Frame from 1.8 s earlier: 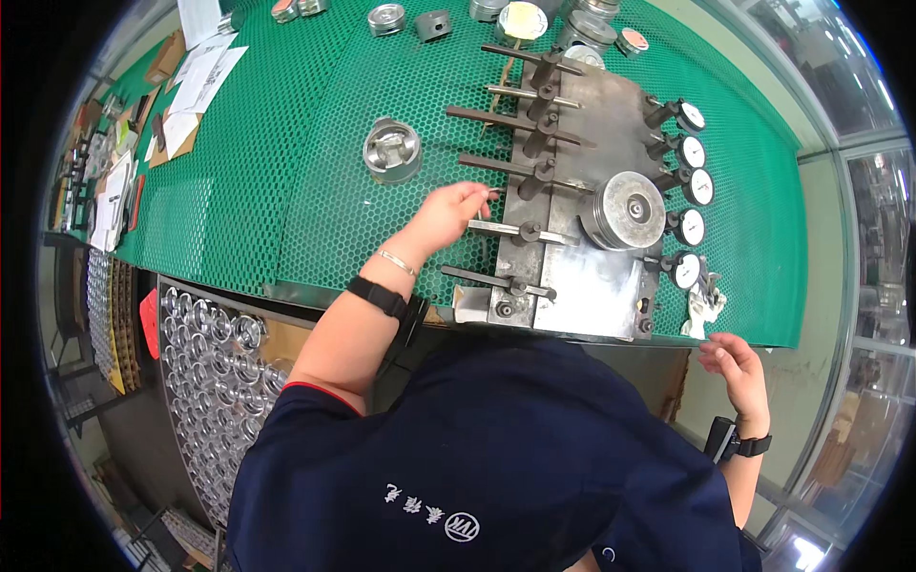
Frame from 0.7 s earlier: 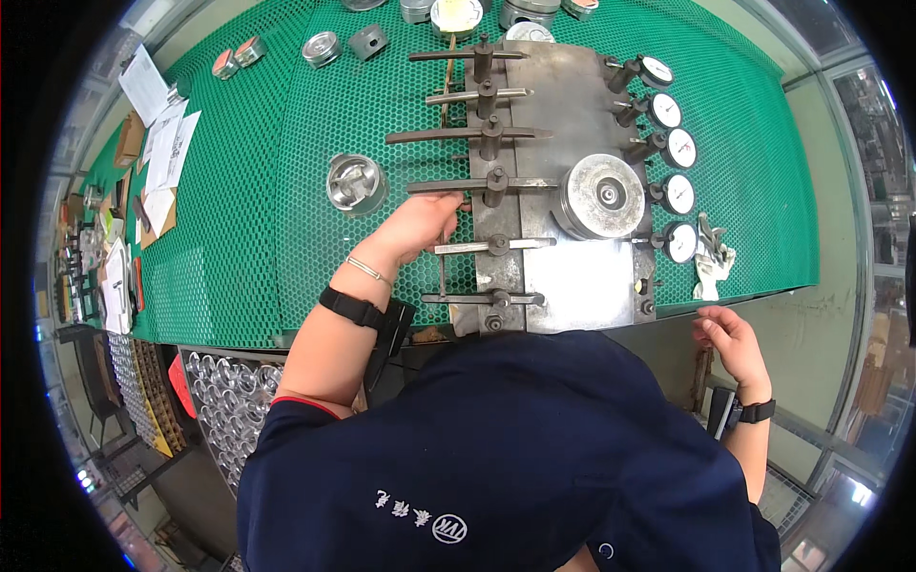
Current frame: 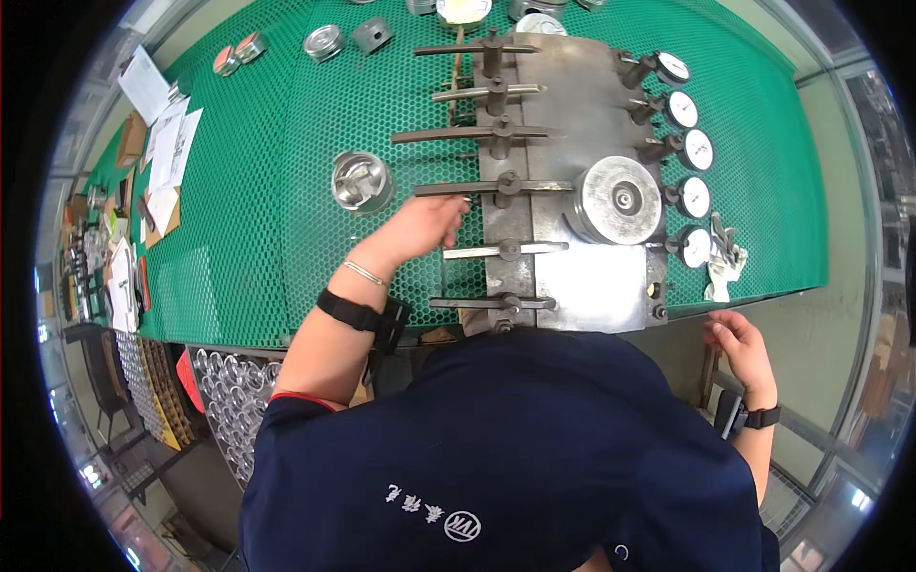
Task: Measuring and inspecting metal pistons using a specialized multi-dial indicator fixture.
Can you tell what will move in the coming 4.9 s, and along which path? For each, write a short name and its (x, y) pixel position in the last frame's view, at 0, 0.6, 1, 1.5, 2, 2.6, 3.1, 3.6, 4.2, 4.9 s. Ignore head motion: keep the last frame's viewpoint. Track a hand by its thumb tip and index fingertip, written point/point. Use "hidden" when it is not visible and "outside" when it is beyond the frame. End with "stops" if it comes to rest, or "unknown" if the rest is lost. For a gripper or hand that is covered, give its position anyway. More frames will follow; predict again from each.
L-shaped steel hex key: (442, 263) (456, 268) (457, 267) (457, 230) (454, 228) (337, 293) (719, 271) (710, 264) (679, 219) (673, 250)
large grey grooved piston: (615, 200) (615, 200) (615, 200) (615, 200) (615, 200) (615, 200) (613, 200) (599, 221) (606, 191) (596, 201)
left hand: (461, 198)/(463, 214) (468, 199)/(473, 216) (467, 198)/(475, 215) (471, 228)/(468, 220) (465, 228)/(462, 228) (328, 238)/(365, 233) (584, 249)/(654, 211) (596, 247)/(626, 166) (624, 217)/(641, 144) (653, 182)/(644, 184)
right hand: (716, 327)/(711, 317) (717, 322)/(711, 312) (714, 322)/(709, 312) (714, 323)/(710, 314) (718, 319)/(712, 312) (669, 339)/(661, 312) (707, 294)/(697, 291) (706, 275)/(697, 274) (680, 221)/(668, 231) (670, 201)/(658, 223)

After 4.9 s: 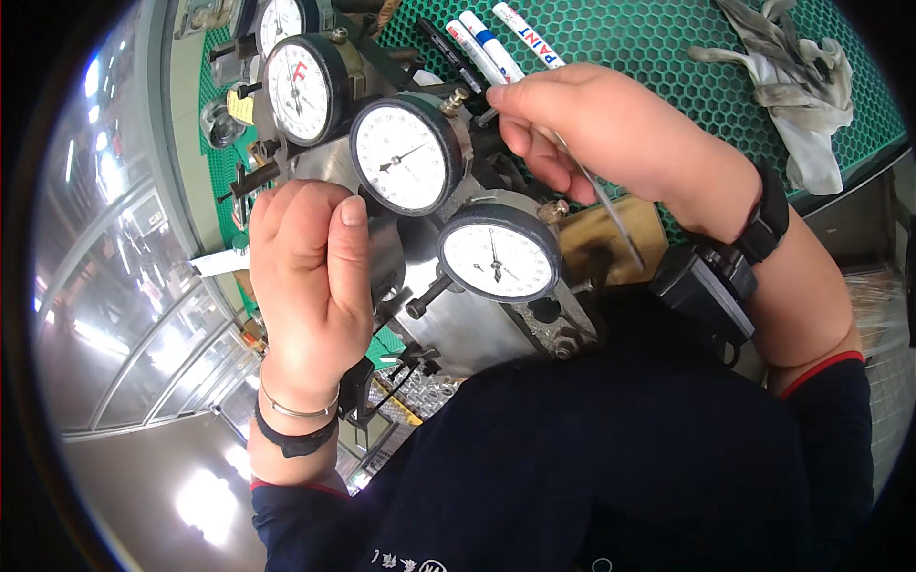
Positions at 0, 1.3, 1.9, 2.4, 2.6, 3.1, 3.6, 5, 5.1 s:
L-shaped steel hex key: (590, 183) (487, 124) (470, 134) (577, 148) (552, 146) (554, 135) (584, 114) (529, 101) (536, 114)
large grey grooved piston: (381, 250) (381, 250) (381, 250) (381, 250) (381, 250) (381, 250) (338, 273) hidden hidden
white-faced dial indicator: (404, 156) (364, 160) (335, 180) (345, 172) (353, 177) (409, 213) stops
dial indicator marked with red F: (302, 90) (302, 90) (302, 90) (302, 90) (302, 90) (302, 90) (302, 90) (329, 108) (328, 110)
left hand: (355, 202)/(352, 218) (285, 227)/(314, 191) (268, 235)/(312, 220) (276, 236)/(313, 186) (281, 251)/(307, 209) (273, 362)/(248, 269) (373, 307)/(276, 224) (335, 179)/(306, 128) (336, 179)/(304, 130)
right hand: (501, 103)/(520, 156) (490, 94)/(551, 157) (487, 92)/(532, 156) (522, 125)/(539, 181) (555, 130)/(550, 178) (577, 144)/(556, 178) (598, 166)/(561, 164) (441, 39)/(462, 89) (421, 45)/(468, 91)

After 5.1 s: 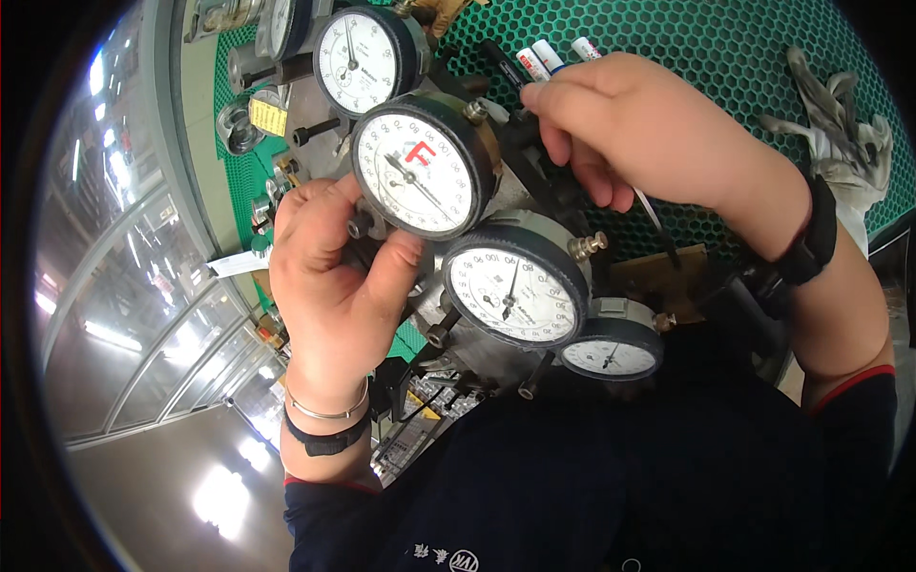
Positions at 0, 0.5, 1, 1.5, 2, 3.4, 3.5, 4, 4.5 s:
L-shaped steel hex key: (641, 200) (553, 123) (551, 114) (523, 48) (548, 98) (520, 102) (525, 100) (525, 102) (567, 86)
dial indicator marked with red F: (418, 172) (415, 168) (405, 169) (408, 175) (369, 212) (409, 202) (415, 204) (412, 212) (415, 215)
left hand: (414, 235)/(373, 177) (410, 234)/(371, 178) (409, 234)/(364, 178) (414, 239)/(371, 178) (382, 251)/(351, 200) (401, 269)/(355, 205) (406, 274)/(360, 207) stops
right hand: (523, 99)/(567, 156) (517, 104)/(561, 134) (545, 153)/(543, 131) (498, 94)/(533, 125) (536, 131)/(549, 132) (526, 165)/(516, 144) (530, 166)/(527, 155) (526, 163)/(518, 151) (569, 103)/(566, 99)

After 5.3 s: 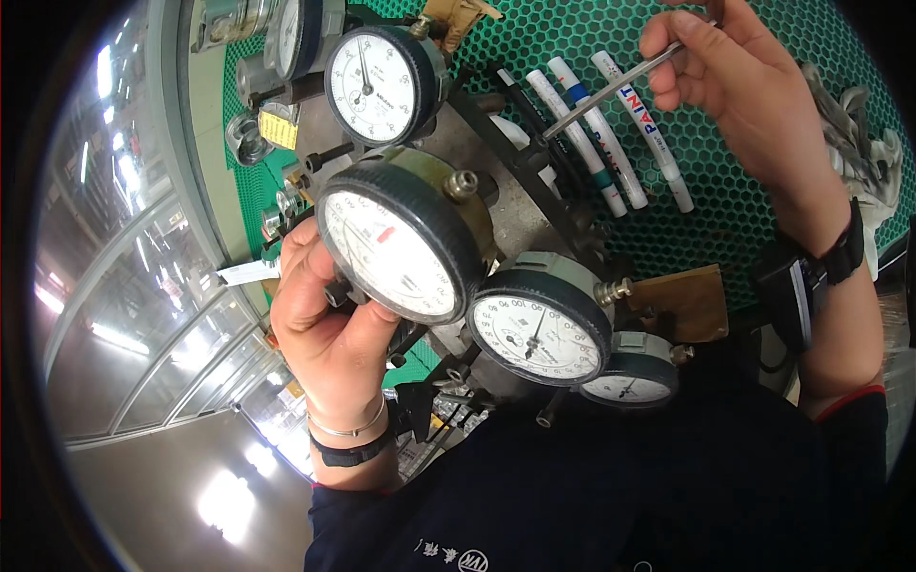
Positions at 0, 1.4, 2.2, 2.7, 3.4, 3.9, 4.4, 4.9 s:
L-shaped steel hex key: (618, 86) (620, 81) (631, 83) (627, 80) (657, 80) (650, 86) (647, 79) (644, 74)
dial indicator marked with red F: (391, 250) (383, 246) (393, 251) (387, 246) (413, 254) (412, 260) stops
left hand: (405, 291)/(364, 231) (404, 292)/(355, 230) (417, 332)/(313, 253) (424, 328)/(308, 257) (422, 287)/(365, 235) unknown
right hand: (677, 17)/(663, 5) (719, 7)/(675, 9) (734, 5)/(700, 18) (745, 11)/(707, 29) (830, 80)/(819, 86) (817, 75)/(804, 83) (778, 42)/(758, 58) (777, 48)/(757, 65)

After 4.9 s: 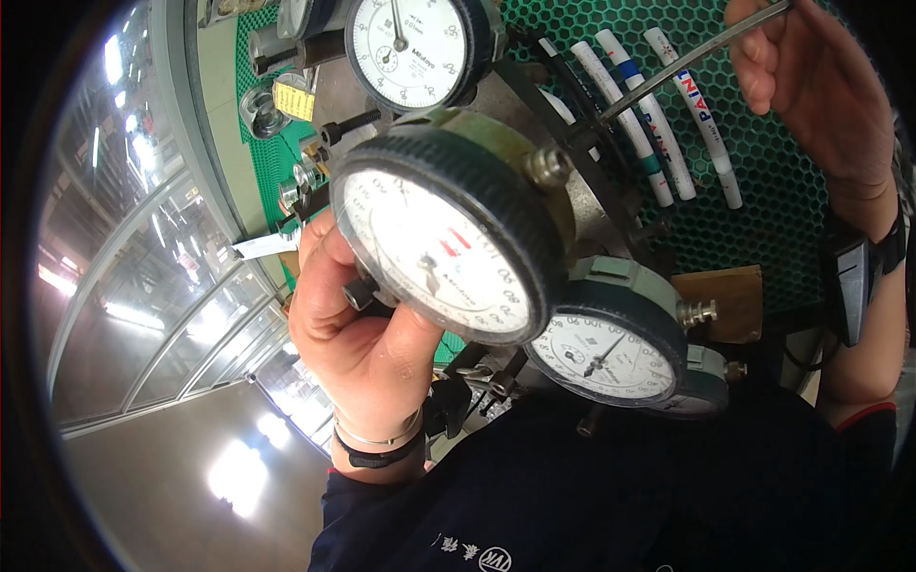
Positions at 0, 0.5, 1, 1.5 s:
L-shaped steel hex key: (690, 57) (685, 61) (640, 65) (564, 68)
large grey grooved piston: hidden (384, 306) (381, 330) (447, 281)
dial indicator marked with red F: (437, 247) (412, 245) stops
left hand: (443, 278)/(386, 224) (463, 303)/(301, 211) (450, 324)/(305, 241) (456, 319)/(349, 239)
right hand: (825, 50)/(806, 64) (830, 65)/(812, 77) (838, 102)/(823, 113) (856, 143)/(851, 148)

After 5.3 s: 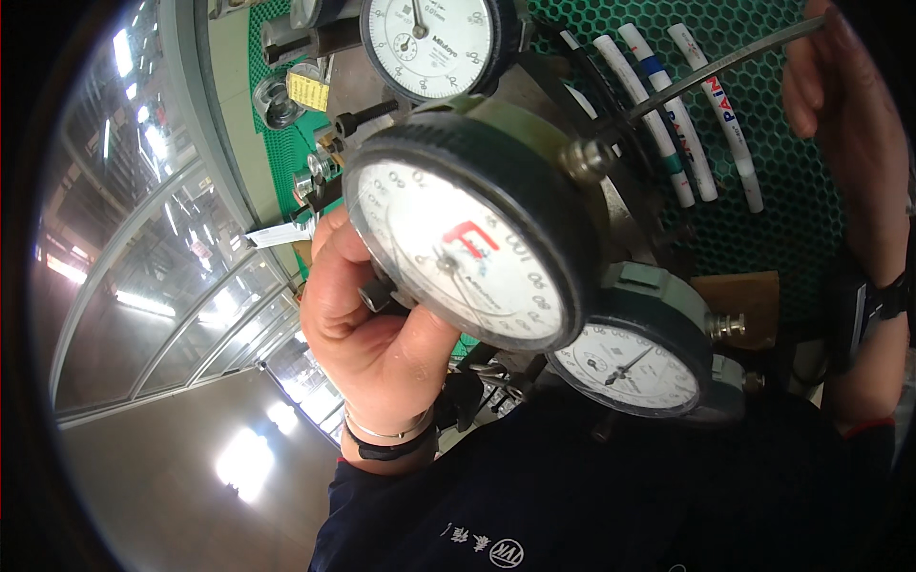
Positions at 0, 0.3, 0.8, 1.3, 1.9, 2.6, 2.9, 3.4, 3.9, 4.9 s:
L-shaped steel hex key: (724, 63) (737, 62) (730, 62) (713, 44) (803, 117) (694, 108) (687, 107) (667, 45) (760, 198) (336, 478)
large grey grooved piston: hidden (409, 307) (407, 303) (408, 293) (401, 267) stops
dial indicator marked with red F: (461, 249) (444, 196) stops
left hand: (468, 278)/(406, 216) (467, 310)/(335, 214) (461, 287)/(343, 216) (455, 283)/(352, 207) (464, 417)/(374, 382) (482, 452)/(402, 425) (482, 444)/(406, 418) unknown
right hand: (891, 156)/(880, 170) (883, 145)/(873, 160) (876, 154)/(865, 169) (862, 87)/(846, 119) outside/(762, 23) (668, 65)/(664, 98) (666, 67)/(661, 103) (662, 85)/(663, 90) (674, 116)/(695, 164) (348, 502)/(344, 467)

